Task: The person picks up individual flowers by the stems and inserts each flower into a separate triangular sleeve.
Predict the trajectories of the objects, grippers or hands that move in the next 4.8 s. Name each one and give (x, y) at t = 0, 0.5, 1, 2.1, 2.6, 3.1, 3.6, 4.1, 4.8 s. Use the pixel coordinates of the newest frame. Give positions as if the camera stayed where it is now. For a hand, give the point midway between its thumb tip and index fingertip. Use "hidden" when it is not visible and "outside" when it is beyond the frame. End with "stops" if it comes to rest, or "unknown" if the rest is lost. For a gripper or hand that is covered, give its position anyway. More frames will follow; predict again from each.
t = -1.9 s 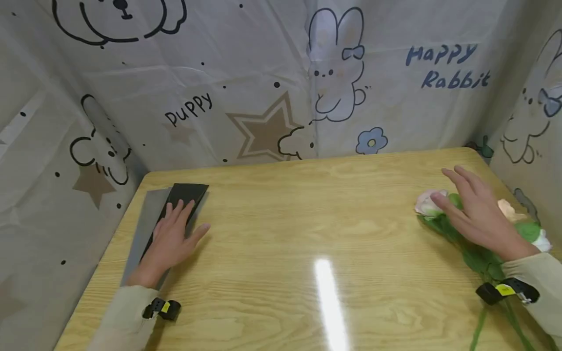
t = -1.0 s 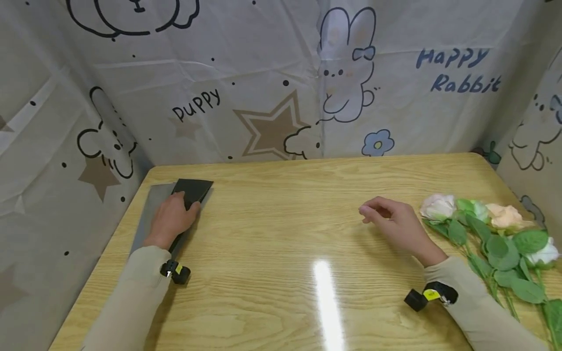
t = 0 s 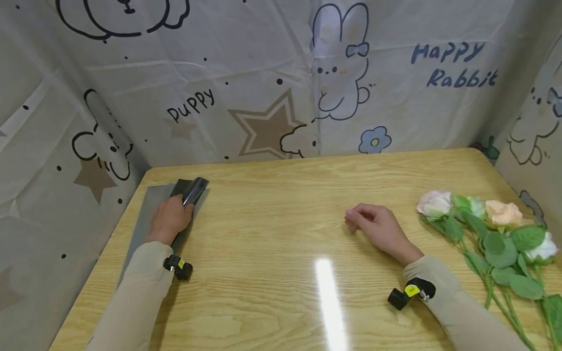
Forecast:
black triangular flower sleeve: (188, 200) (188, 194) (201, 191) (213, 256) (241, 256) (247, 258) (251, 263) (261, 258) (260, 258)
left hand: (185, 199) (186, 194) (197, 188) (268, 206) (299, 217) (309, 228) (318, 235) (328, 224) (334, 214)

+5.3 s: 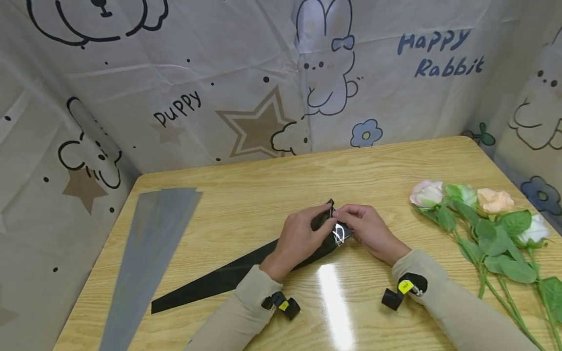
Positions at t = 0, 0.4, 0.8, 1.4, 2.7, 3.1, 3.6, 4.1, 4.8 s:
black triangular flower sleeve: (255, 260) (255, 263) (257, 259) (258, 258) (266, 246) (266, 245) (266, 244) (267, 241) (267, 238)
left hand: (326, 210) (326, 212) (328, 214) (327, 214) (337, 225) (339, 226) (338, 226) (335, 224) (334, 221)

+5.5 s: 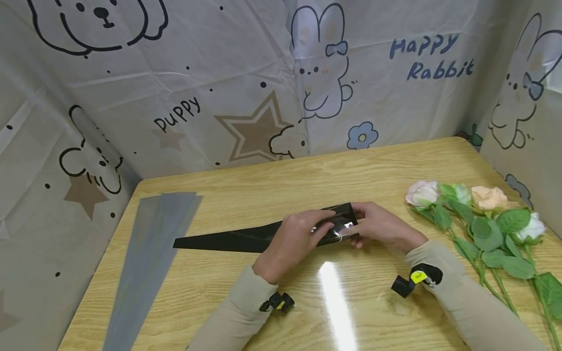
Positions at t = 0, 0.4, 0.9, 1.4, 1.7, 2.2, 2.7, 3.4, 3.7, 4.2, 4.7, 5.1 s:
pale pink rose with stem: (437, 212) (437, 212) (437, 212) (437, 212) (437, 212) (437, 212) (436, 212) (430, 212) (429, 209) (434, 192) (448, 176) (460, 174)
right hand: (330, 223) (333, 220) (350, 203) (388, 188) (407, 193) (434, 202) (433, 210) (418, 216) (418, 213) (424, 194) (441, 176) (453, 169)

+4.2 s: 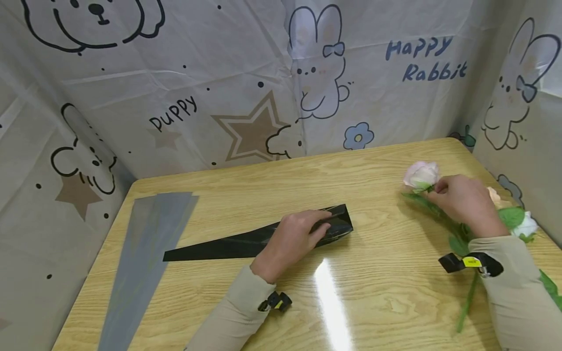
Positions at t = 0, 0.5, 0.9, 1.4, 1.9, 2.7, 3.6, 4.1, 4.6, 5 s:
pale pink rose with stem: (430, 191) (444, 176) (456, 174) (481, 169) (497, 167) (518, 157) (517, 148) (524, 146) (500, 147) (482, 149)
right hand: (419, 194) (436, 176) (448, 169) (468, 160) (488, 148) (518, 130) (512, 129) (535, 129) unknown

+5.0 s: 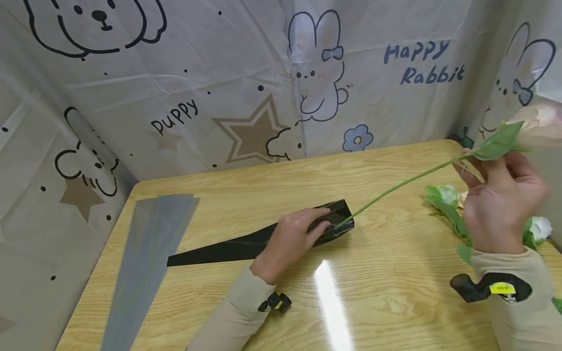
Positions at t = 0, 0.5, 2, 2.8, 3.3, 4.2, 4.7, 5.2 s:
pale pink rose with stem: (474, 153) (459, 157) (428, 170) (404, 180) (387, 189) (368, 199) (360, 206) (353, 212)
right hand: (471, 141) (454, 148) (421, 163) (398, 173) (381, 180) (357, 195) (343, 207) (342, 213)

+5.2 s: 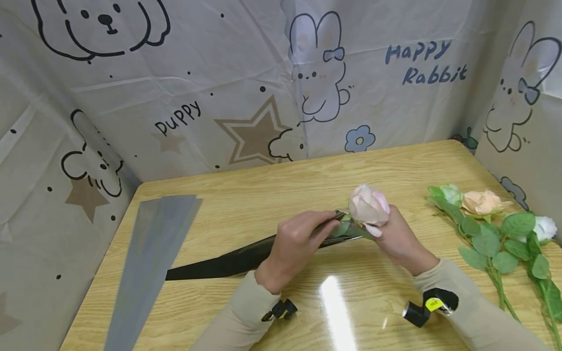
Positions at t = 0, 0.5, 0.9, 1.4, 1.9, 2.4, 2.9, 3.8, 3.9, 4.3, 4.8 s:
black triangular flower sleeve: (262, 250) (257, 248) (254, 246) (251, 247) (257, 249) (261, 249) (261, 249) (257, 258) (257, 258) (250, 255) (243, 249)
pale pink rose with stem: (355, 213) (353, 212) (349, 208) (345, 207) (351, 213) (354, 218) (355, 228) (352, 239) (352, 239) (347, 231) (333, 214)
left hand: (330, 219) (321, 211) (316, 207) (312, 205) (322, 213) (329, 220) (325, 211) (325, 213) (325, 215) (318, 208) (305, 200)
right hand: (343, 213) (360, 210) (361, 212) (328, 240) (319, 229) (320, 231) (320, 232) (315, 240) (315, 240) (316, 245) (328, 226)

